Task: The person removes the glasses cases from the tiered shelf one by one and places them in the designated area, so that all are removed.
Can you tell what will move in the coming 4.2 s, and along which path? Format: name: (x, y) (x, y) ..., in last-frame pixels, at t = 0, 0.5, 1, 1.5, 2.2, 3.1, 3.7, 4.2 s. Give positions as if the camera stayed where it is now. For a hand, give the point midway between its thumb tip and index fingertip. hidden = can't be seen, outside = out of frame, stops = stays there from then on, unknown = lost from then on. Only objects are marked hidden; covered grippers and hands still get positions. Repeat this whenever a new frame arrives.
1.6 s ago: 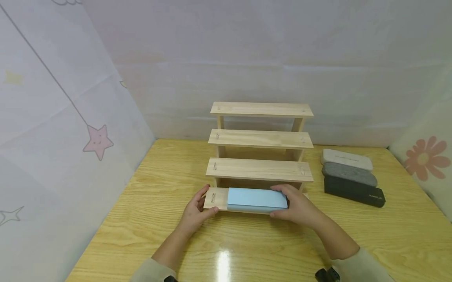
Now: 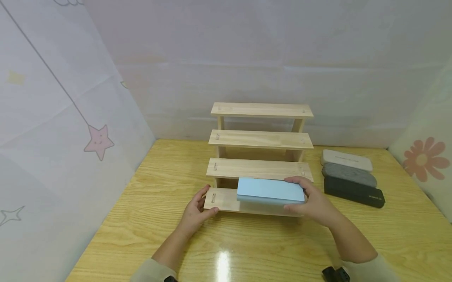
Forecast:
light blue glasses case: (270, 191) (286, 183) (305, 178) (330, 175) (361, 180) (357, 197) (355, 203) (353, 207)
right hand: (279, 193) (295, 185) (314, 180) (338, 180) (369, 185) (365, 199) (363, 205) (363, 208)

